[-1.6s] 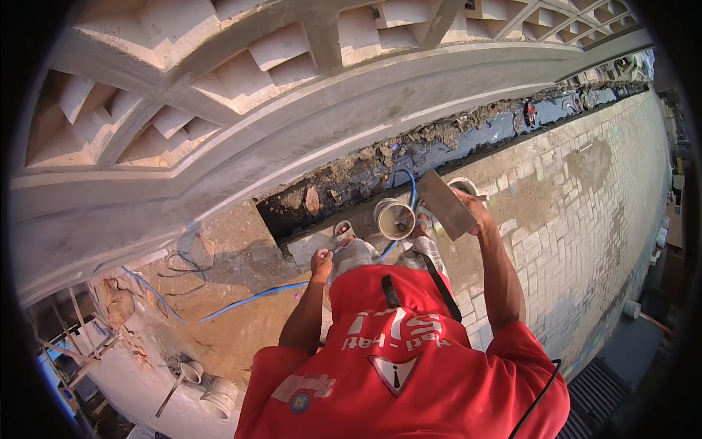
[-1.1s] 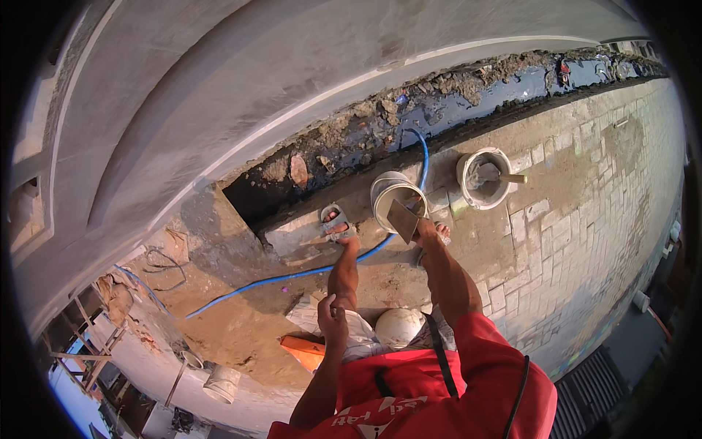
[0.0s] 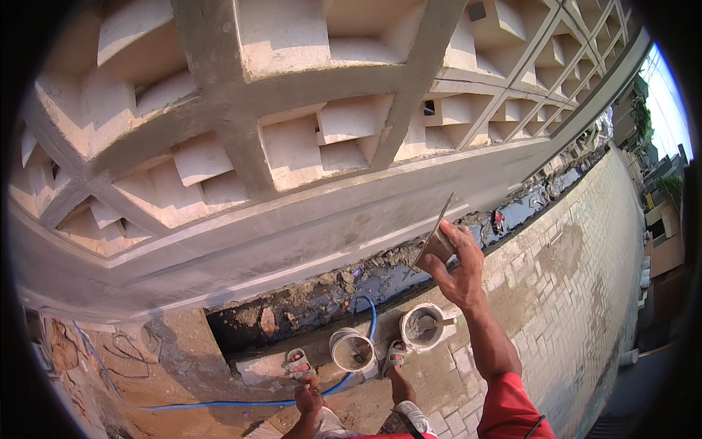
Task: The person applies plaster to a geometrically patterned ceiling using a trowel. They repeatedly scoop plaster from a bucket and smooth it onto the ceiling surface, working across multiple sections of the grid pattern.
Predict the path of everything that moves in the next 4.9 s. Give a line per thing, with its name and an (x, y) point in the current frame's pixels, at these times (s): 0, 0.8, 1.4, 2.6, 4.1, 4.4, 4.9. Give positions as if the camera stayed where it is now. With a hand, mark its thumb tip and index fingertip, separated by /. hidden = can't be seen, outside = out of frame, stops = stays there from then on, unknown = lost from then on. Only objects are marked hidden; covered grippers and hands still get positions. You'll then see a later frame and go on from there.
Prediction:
rectangular plastering trowel with wooden handle: (437, 241) (424, 145) (383, 197) (446, 68) (415, 186) (409, 182) (429, 166)
left hand: (314, 393)/(309, 387) (328, 395)/(320, 384) (326, 394)/(320, 390) (299, 402)/(295, 401) (275, 432)/(270, 428) (280, 430)/(277, 426) (281, 425)/(280, 425)
right hand: (433, 259)/(441, 223) (447, 163)/(417, 142) (388, 213)/(391, 172) (455, 92)/(429, 80) (432, 184)/(411, 159) (425, 173)/(404, 150) (448, 163)/(427, 134)

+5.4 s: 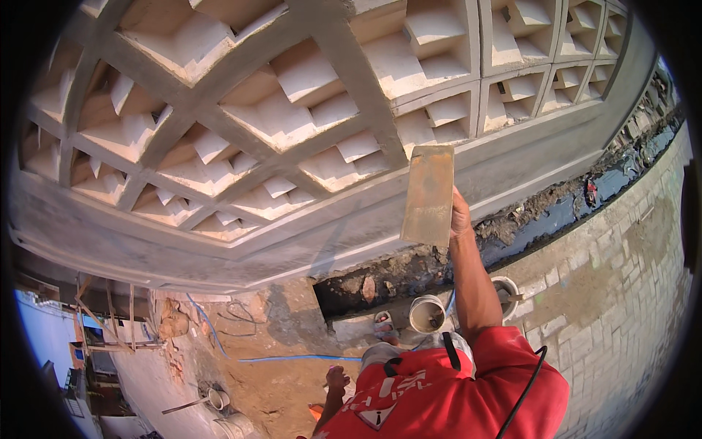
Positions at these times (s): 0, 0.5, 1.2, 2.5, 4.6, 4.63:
rectangular plastering trowel with wooden handle: (429, 195) (373, 185) (336, 157) (422, 155) (429, 152) (428, 147)
left hand: (345, 368)/(343, 367) (332, 376)/(328, 371) (321, 358)/(318, 352) (339, 351)/(338, 349) (352, 347)/(351, 345) (350, 345)/(350, 345)
right hand: (441, 192)/(429, 170) (378, 187)/(391, 164) (349, 159)/(376, 140) (428, 157)/(414, 152) (436, 150)/(422, 146) (434, 147)/(420, 144)

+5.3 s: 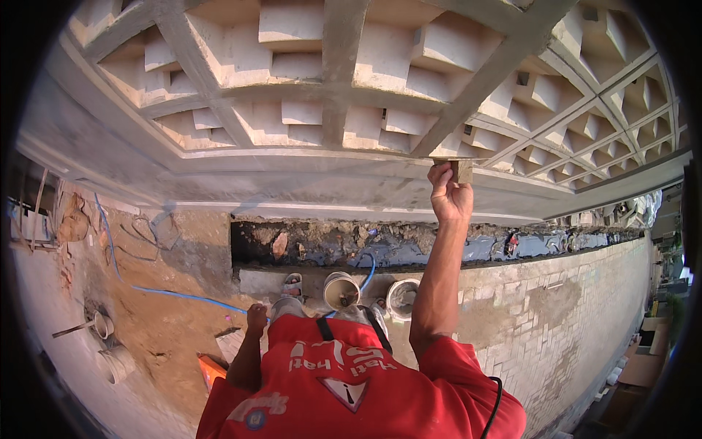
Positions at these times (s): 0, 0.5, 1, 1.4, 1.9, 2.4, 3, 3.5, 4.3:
rectangular plastering trowel with wooden handle: (456, 167) (536, 116) (398, 153) (402, 73) (455, 185) (446, 167) (442, 173) (446, 167) (433, 178)
left hand: (267, 309)/(264, 303) (272, 313)/(269, 307) (246, 325)/(244, 313) (239, 317)/(232, 304) (246, 309)/(246, 305) (255, 319)/(254, 317) (259, 327)/(258, 325) (258, 340)/(255, 332) (272, 343)/(268, 331)
right hand: (462, 166)/(449, 157) (534, 124)/(532, 103) (415, 158)/(423, 147) (439, 96)/(436, 86) (462, 185)/(458, 162) (455, 166)/(448, 143) (450, 167)/(441, 148) (454, 163)/(443, 144) (445, 178)/(438, 156)

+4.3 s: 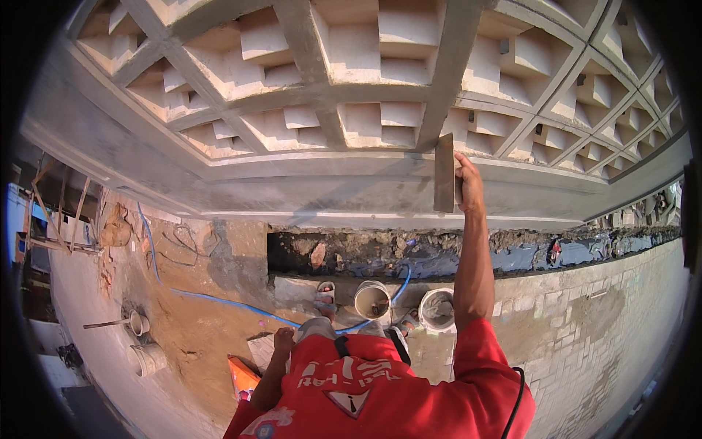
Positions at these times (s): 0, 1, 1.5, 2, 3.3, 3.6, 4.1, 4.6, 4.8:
rectangular plastering trowel with wooden handle: (444, 173) (433, 197) (423, 175) (448, 190) (415, 155) (402, 151) (392, 150) (410, 136) (382, 159)
left hand: (295, 345)/(293, 334) (294, 339)/(294, 339) (294, 326)/(293, 321) (300, 331)/(298, 327) (291, 352)/(284, 345) (277, 357)/(276, 348) (283, 349)/(281, 339) (287, 350)/(281, 344) (280, 354)/(280, 340)
right hand: (457, 172)/(448, 150) (445, 197)/(439, 174) (423, 168)/(416, 153) (460, 188)/(454, 163) (430, 158)/(444, 146) (412, 154)/(429, 143) (400, 151)/(419, 139) (411, 144)/(431, 130) (400, 162)/(413, 142)

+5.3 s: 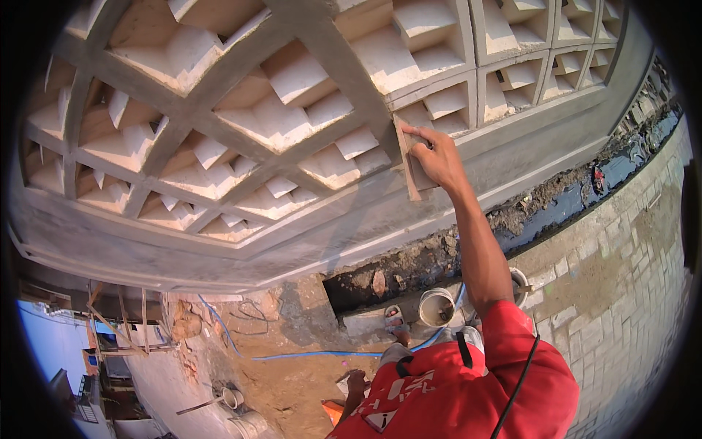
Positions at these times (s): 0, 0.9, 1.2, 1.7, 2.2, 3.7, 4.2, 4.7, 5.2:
rectangular plastering trowel with wooden handle: (410, 160) (434, 166) (424, 171) (412, 162) (384, 171) (424, 158) (441, 163) (389, 175) (380, 158)
left hand: (373, 383)/(366, 377) (359, 369)/(356, 365) (363, 377)/(356, 367) (365, 379)/(358, 371) (366, 377)/(358, 373) (374, 378)/(369, 373) (379, 375)/(374, 369) (376, 375)/(369, 369) (372, 383)/(368, 379)
right hand: (418, 149)/(408, 131) (430, 153)/(417, 142) (429, 161)/(415, 144) (415, 150)/(402, 135) (395, 166)/(402, 144) (427, 149)/(414, 131) (441, 152)/(428, 137) (399, 164)/(408, 143) (385, 158)/(398, 136)

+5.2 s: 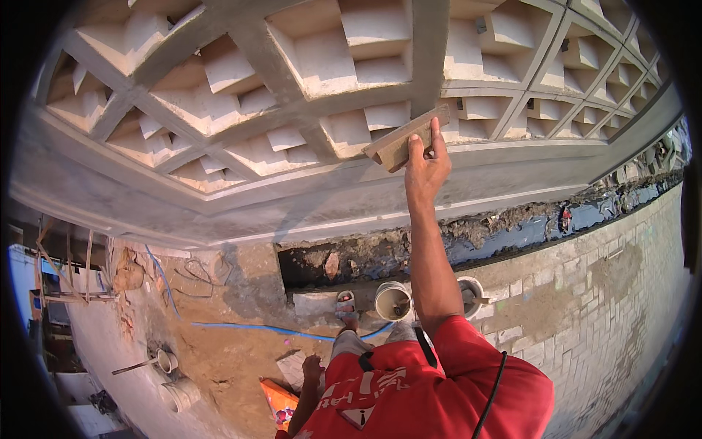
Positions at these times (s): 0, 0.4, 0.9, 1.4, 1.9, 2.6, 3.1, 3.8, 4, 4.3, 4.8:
rectangular plastering trowel with wooden handle: (406, 139) (412, 125) (412, 110) (369, 113) (423, 93) (436, 104) (433, 103) (444, 274) (421, 318) (393, 308) (442, 314)
left hand: (322, 368)/(319, 363) (326, 365)/(322, 359) (331, 359)/(328, 355) (320, 351)/(312, 340) (323, 351)/(320, 341) (324, 339)/(323, 335) (331, 337)/(330, 334) (347, 335)/(345, 332) (354, 340)/(350, 336) (348, 336)/(342, 329) (350, 331)/(344, 323)
right hand: (413, 140)/(429, 123) (414, 133)/(432, 106) (415, 117)/(433, 92) (383, 112)/(409, 93) (426, 107)/(433, 75) (446, 111)/(447, 73) (436, 119)/(433, 86) (450, 264)/(445, 262) (426, 310)/(424, 306) (394, 307)/(397, 305) (450, 316)/(449, 313)

